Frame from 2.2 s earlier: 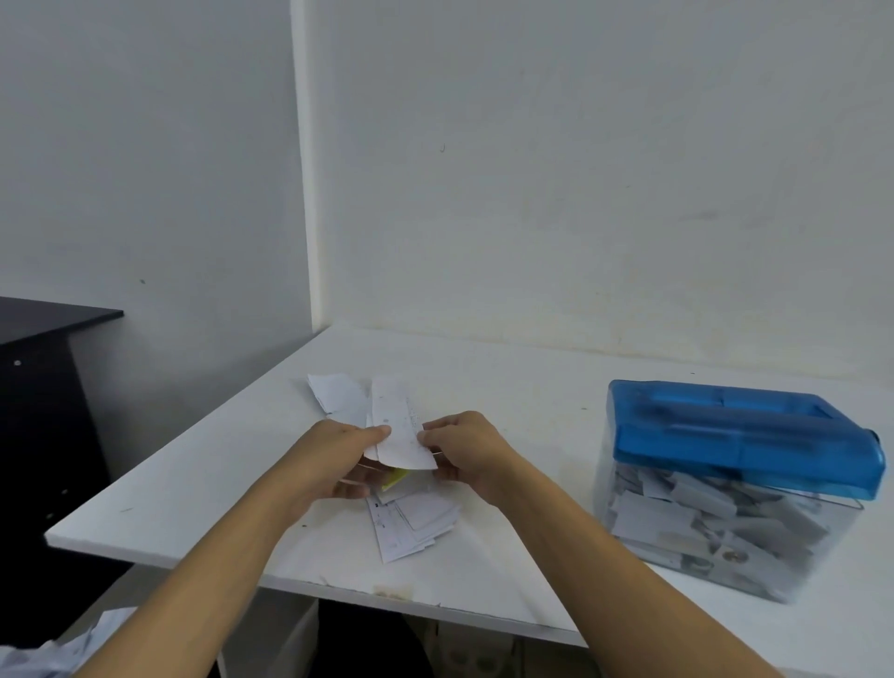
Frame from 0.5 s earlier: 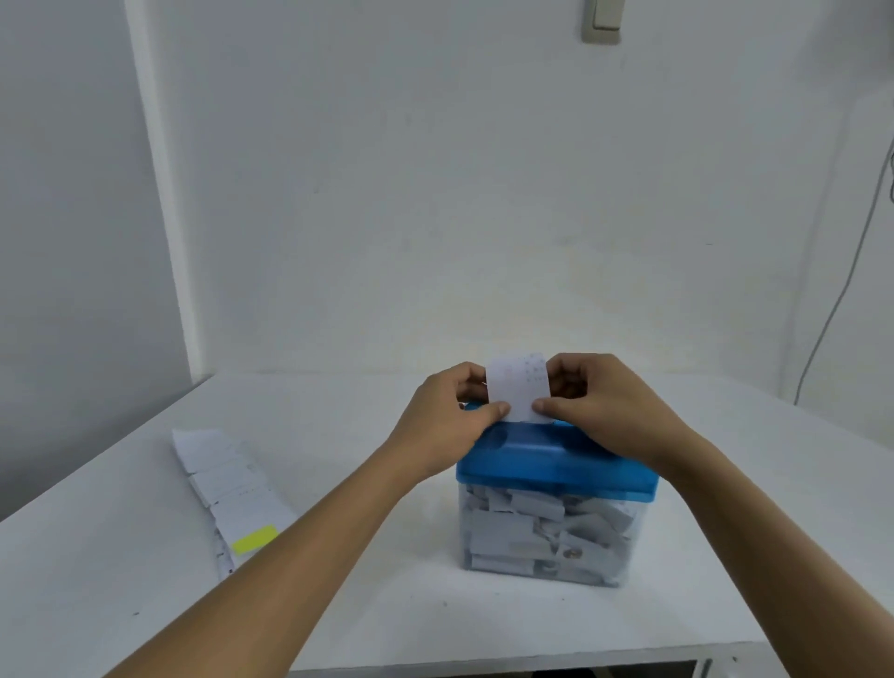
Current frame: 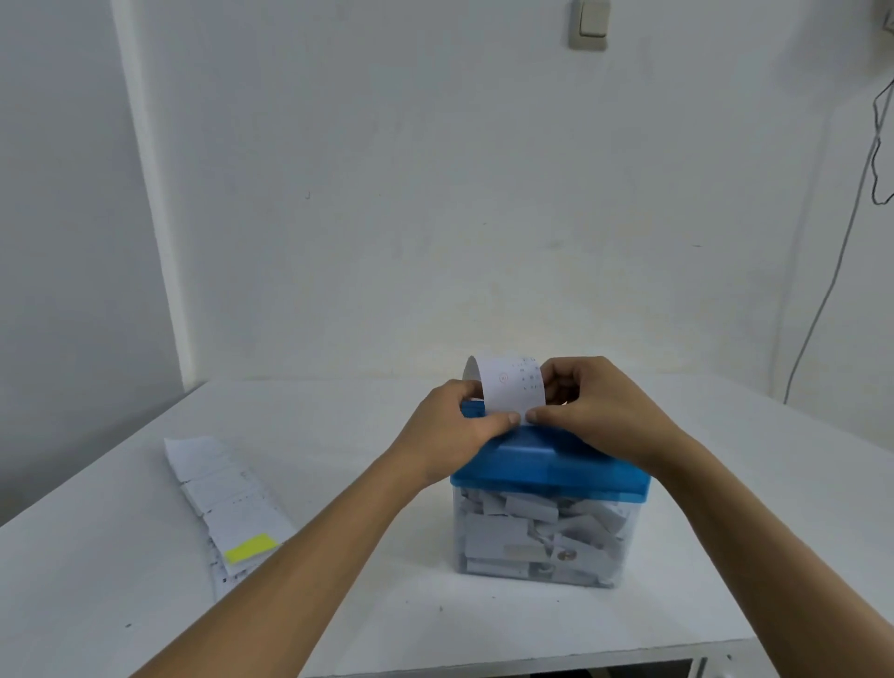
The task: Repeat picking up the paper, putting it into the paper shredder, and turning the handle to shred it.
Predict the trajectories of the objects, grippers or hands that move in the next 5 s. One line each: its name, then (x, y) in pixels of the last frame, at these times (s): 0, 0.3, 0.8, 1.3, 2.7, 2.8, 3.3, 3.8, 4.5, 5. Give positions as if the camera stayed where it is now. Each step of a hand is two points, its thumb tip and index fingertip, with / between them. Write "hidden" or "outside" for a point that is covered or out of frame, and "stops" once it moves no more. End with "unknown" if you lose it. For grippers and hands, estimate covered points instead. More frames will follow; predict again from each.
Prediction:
white printed paper strip: (510, 383) (510, 393) (514, 395) (515, 396) (523, 394) (524, 396) (526, 397) (531, 401) (535, 405) (539, 397)
blue paper shredder crank handle: hidden hidden hidden hidden (657, 528) (657, 528) (657, 528) (647, 521) (662, 503) (674, 439)
left hand: (514, 408)/(504, 386) (515, 404)/(512, 392) (516, 408)/(508, 397) (515, 410)/(512, 396) (509, 408)/(514, 403) (515, 412)/(509, 399) (519, 411)/(493, 362) (511, 413)/(505, 367) (518, 415)/(511, 369) (526, 408)/(517, 352)
right hand: (524, 412)/(523, 398) (552, 375)/(550, 361) (632, 491)/(627, 417) (621, 519)/(618, 487) (531, 403)/(545, 418) (533, 407)/(544, 420) (531, 411)/(551, 427) (635, 565)/(630, 500) (647, 514)/(684, 534) (651, 462)/(647, 432)

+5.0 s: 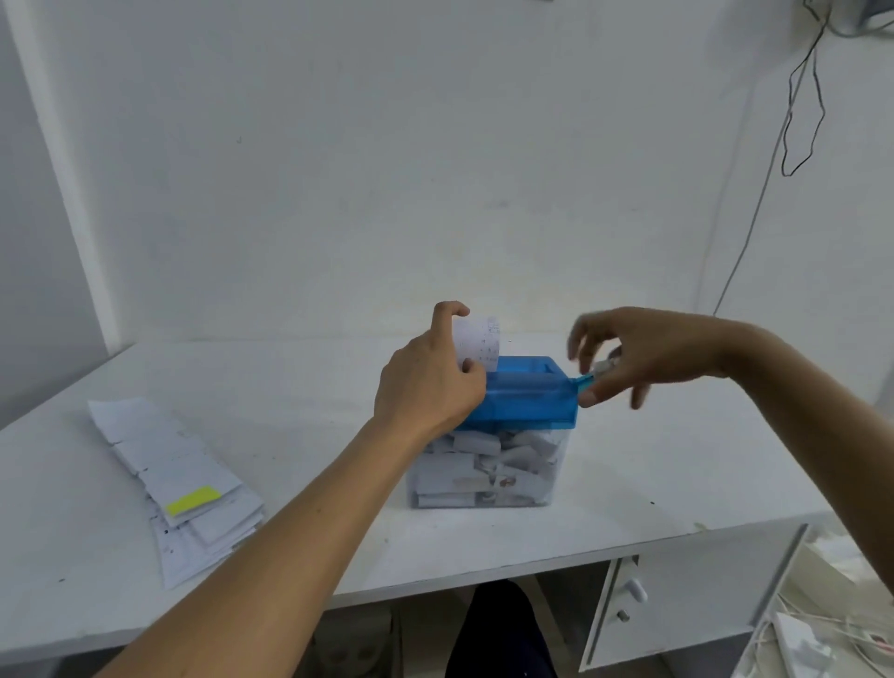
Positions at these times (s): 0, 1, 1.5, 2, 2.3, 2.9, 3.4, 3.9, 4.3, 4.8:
blue paper shredder crank handle: (592, 375) (577, 391) (576, 422) (603, 395) (583, 384) (584, 441) (588, 350) (580, 418) (598, 418) (586, 356)
left hand: (466, 355)/(459, 303) (527, 386)/(453, 290) (525, 388)/(446, 342) (526, 386)/(472, 361) (525, 394)/(472, 368) (530, 388)/(468, 364) (532, 386)/(473, 359) (529, 385)/(471, 348) (527, 386)/(471, 347) (522, 388)/(474, 347)
right hand: (574, 398)/(574, 373) (536, 357)/(545, 383) (566, 416)/(566, 441) (600, 385)/(606, 416) (554, 346)/(565, 357) (585, 411)/(578, 463) (582, 315)/(591, 321) (565, 406)/(554, 435) (604, 420)/(601, 468) (582, 308)/(584, 323)

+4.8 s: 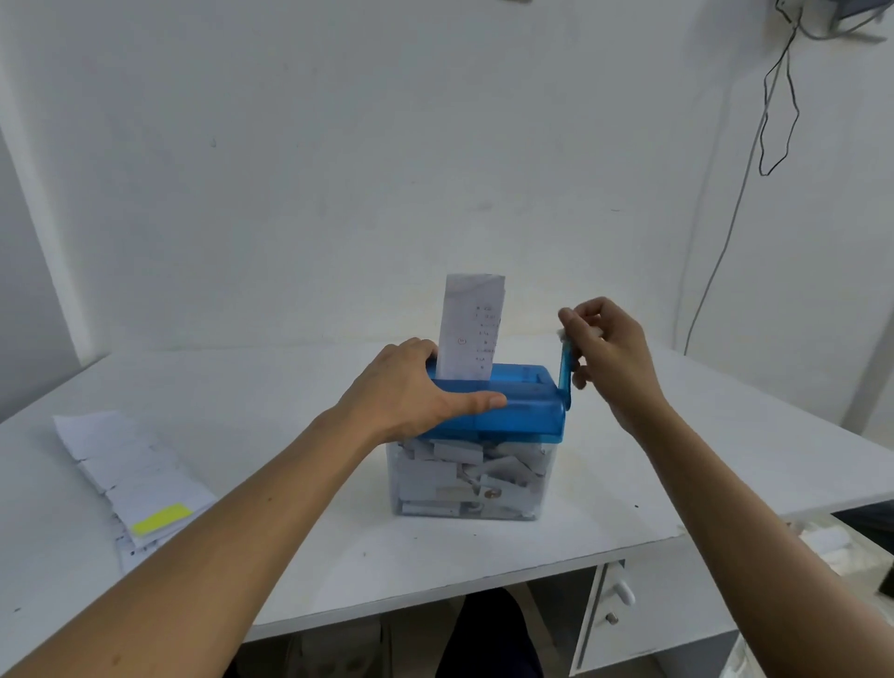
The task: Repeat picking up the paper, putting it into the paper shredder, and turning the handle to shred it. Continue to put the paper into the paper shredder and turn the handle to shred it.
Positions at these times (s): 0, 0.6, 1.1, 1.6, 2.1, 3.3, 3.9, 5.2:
blue paper shredder crank handle: (566, 359) (560, 440) (575, 368) (562, 410) (584, 397) (577, 436) (565, 404) hidden
left hand: (501, 394)/(454, 352) (507, 396)/(456, 366) (505, 403)/(448, 365) (509, 401)/(447, 373) (509, 401)/(457, 359) (508, 399)/(457, 361) (506, 394)/(456, 358) (112, 479)/(113, 469)
right hand: (562, 310)/(564, 325) (556, 414)/(551, 465) (573, 319)/(578, 370) (548, 427)/(545, 446) (589, 383)/(604, 430) (577, 417)/(579, 467) (542, 402)/(542, 413) (170, 490)/(199, 480)

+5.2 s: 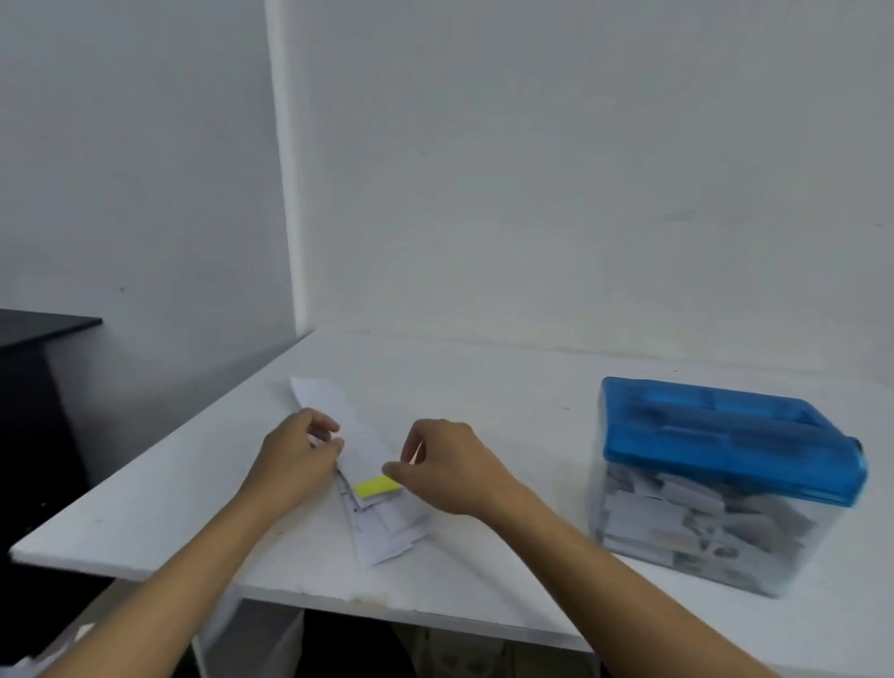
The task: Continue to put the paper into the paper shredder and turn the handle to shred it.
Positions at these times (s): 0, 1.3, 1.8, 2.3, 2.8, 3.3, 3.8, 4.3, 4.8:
white paper strips with yellow sticky note: (352, 442) (373, 438) (396, 438) (393, 437) (392, 439) (396, 436) (410, 440) (418, 415) (429, 409)
left hand: (334, 442)/(336, 433) (370, 470)/(365, 436) (365, 457)/(349, 443) (370, 435)/(349, 446) (360, 425)/(358, 444) (398, 408)/(409, 418) (418, 421)/(435, 418) (407, 392)/(446, 415) (419, 419)/(439, 438)
right hand: (385, 465)/(405, 460) (395, 469)/(404, 436) (421, 454)/(419, 421) (426, 449)/(424, 424) (429, 453)/(420, 422) (417, 447)/(410, 418) (445, 385)/(442, 401) (448, 384)/(436, 386) (461, 390)/(440, 387)

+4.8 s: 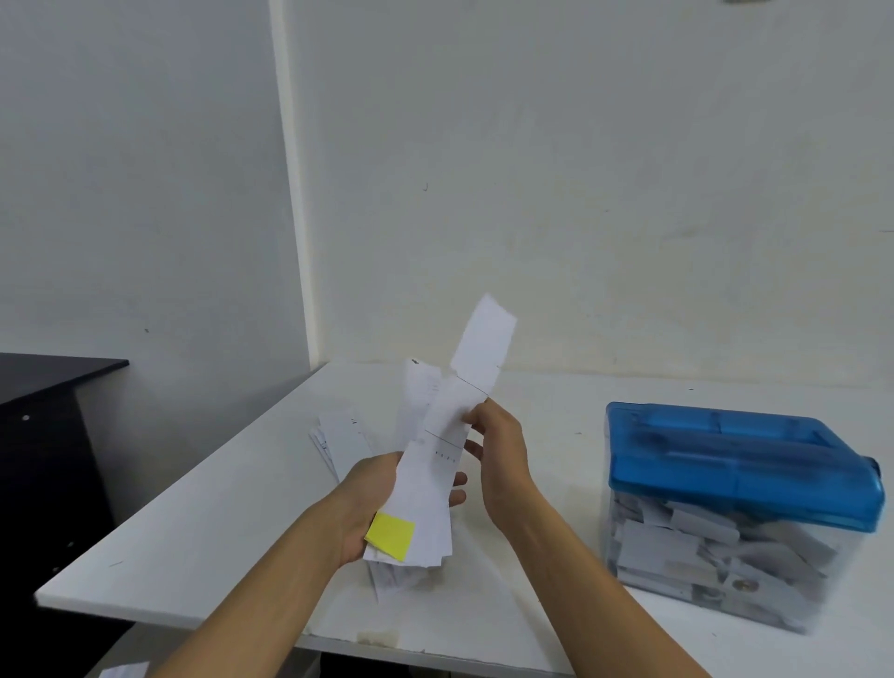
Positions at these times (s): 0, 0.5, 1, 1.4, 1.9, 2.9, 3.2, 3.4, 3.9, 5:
white paper strips with yellow sticky note: (436, 440) (431, 454) (452, 354) (660, 308) (763, 391) (763, 397) (758, 403) (757, 405) (761, 409) (780, 426)
blue paper shredder crank handle: hidden hidden hidden hidden hidden (881, 507) (881, 507) (859, 518) (862, 532) outside
left hand: (427, 451)/(449, 468) (439, 445)/(455, 451) (466, 357)/(484, 331) (663, 351)/(669, 344) (739, 429)/(732, 412) (765, 420)/(740, 407) (756, 421)/(733, 403) (756, 421)/(732, 403) (742, 398)/(725, 416) (857, 492)/(738, 447)
right hand: (467, 419)/(447, 417) (450, 419)/(460, 396) (497, 393)/(492, 397) (684, 343)/(664, 339) (772, 403)/(762, 397) (781, 408)/(770, 409) (889, 517)/(830, 438) (814, 536)/(790, 466) (805, 552)/(814, 513) (889, 514)/outside

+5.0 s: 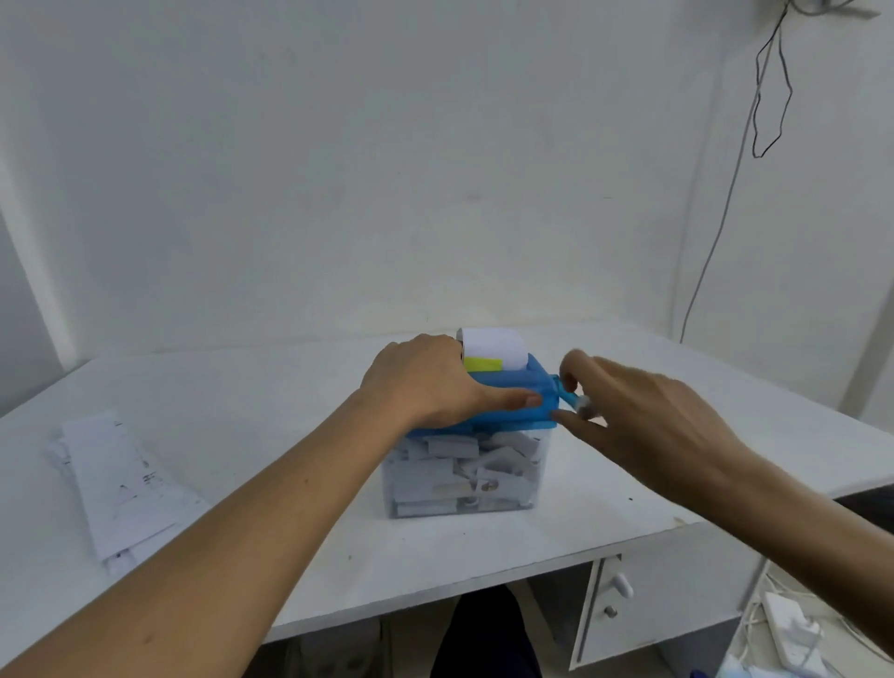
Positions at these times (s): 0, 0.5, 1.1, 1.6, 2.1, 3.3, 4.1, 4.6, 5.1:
blue paper shredder crank handle: (573, 400) (554, 375) (560, 436) (575, 358) (561, 376) (562, 374) (574, 445) (579, 366) (565, 395)
left hand: (539, 395)/(479, 377) (537, 403)/(489, 379) (543, 403)/(486, 374) (549, 408)/(500, 367) (547, 406)/(501, 368) (546, 414)/(504, 383) (552, 409)/(504, 374) (545, 417)/(511, 370) (545, 415)/(506, 380)
right hand: (554, 406)/(576, 391) (528, 343)/(542, 364) (558, 419)/(555, 463) (561, 297)/(574, 341) (541, 323)/(557, 360) (542, 324)/(554, 352) (579, 434)/(571, 492) (571, 312)/(580, 354) (543, 377)/(563, 400)

